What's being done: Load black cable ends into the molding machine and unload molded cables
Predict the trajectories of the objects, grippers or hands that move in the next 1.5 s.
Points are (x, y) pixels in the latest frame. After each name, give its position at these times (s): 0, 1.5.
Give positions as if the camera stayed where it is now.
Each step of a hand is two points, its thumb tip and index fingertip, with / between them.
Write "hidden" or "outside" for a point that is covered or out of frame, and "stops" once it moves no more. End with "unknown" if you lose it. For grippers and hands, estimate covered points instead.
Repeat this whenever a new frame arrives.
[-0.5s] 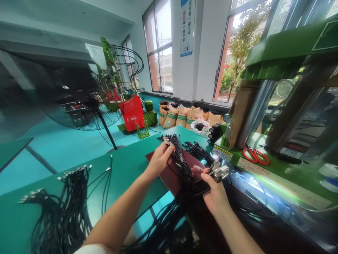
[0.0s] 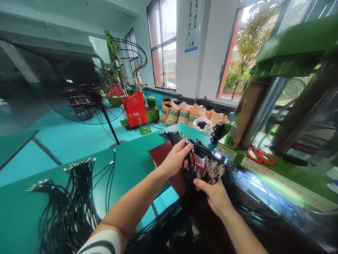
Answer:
bundle of black cables with metal tips: (207, 181) (212, 174)
left hand: (194, 144)/(193, 149) (211, 157)/(209, 161)
right hand: (195, 179)/(198, 167) (200, 168)/(202, 160)

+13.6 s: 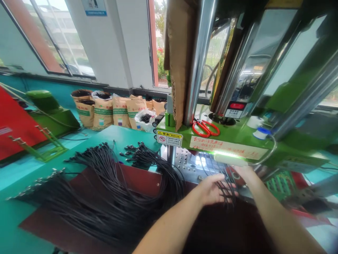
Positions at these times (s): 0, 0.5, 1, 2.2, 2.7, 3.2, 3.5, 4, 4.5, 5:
small bunch of black cables: (227, 190) (230, 195) (227, 197) (226, 196) (225, 195) (225, 193) (225, 195) (229, 189) (229, 183) (227, 182)
left hand: (223, 176)/(231, 182) (234, 187)/(238, 189) (229, 188)/(233, 190) (235, 187)/(237, 192) (234, 186)/(236, 192) (234, 184)/(231, 192) (234, 185)/(231, 194) (235, 184)/(231, 185) (218, 170)/(217, 172) (216, 173)/(216, 176)

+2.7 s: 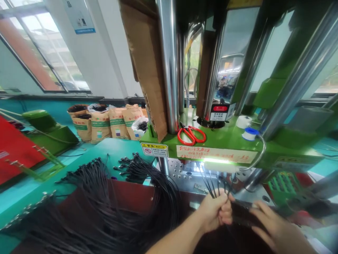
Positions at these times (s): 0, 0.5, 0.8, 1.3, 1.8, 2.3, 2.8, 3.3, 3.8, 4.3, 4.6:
small bunch of black cables: (221, 205) (221, 202) (221, 204) (225, 197) (224, 191) (223, 189) (222, 188) (220, 194) (179, 204) (142, 159) (145, 163)
left hand: (229, 194)/(232, 199) (229, 191)/(228, 200) (229, 192)/(227, 202) (229, 192)/(227, 191) (212, 176)/(211, 178) (211, 180)/(211, 183) (212, 181)/(210, 181) (210, 185)/(207, 187) (175, 244)/(173, 248) (79, 188)/(71, 197) (101, 176)/(86, 184)
right hand: (254, 222)/(248, 211) (215, 188)/(207, 180) (211, 186)/(207, 188) (214, 184)/(214, 187) (215, 184)/(211, 184) (214, 183)/(212, 181) (213, 183)/(211, 180) (210, 185)/(211, 187) (165, 215)/(167, 209) (131, 159)/(135, 160) (141, 162)/(144, 162)

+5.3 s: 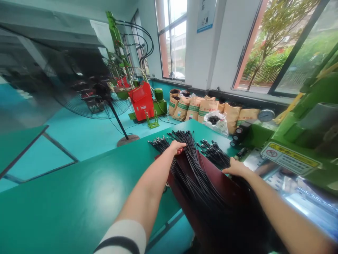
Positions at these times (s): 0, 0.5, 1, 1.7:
bundle of black cables with metal tips: (178, 175) (177, 174) (180, 156) (180, 156)
left hand: (186, 144)/(184, 148) (172, 151)/(167, 149) (200, 145)/(184, 136) (189, 139)/(181, 133)
right hand: (223, 170)/(230, 163) (232, 171)/(235, 163) (235, 169)/(233, 165) (233, 167)/(232, 165)

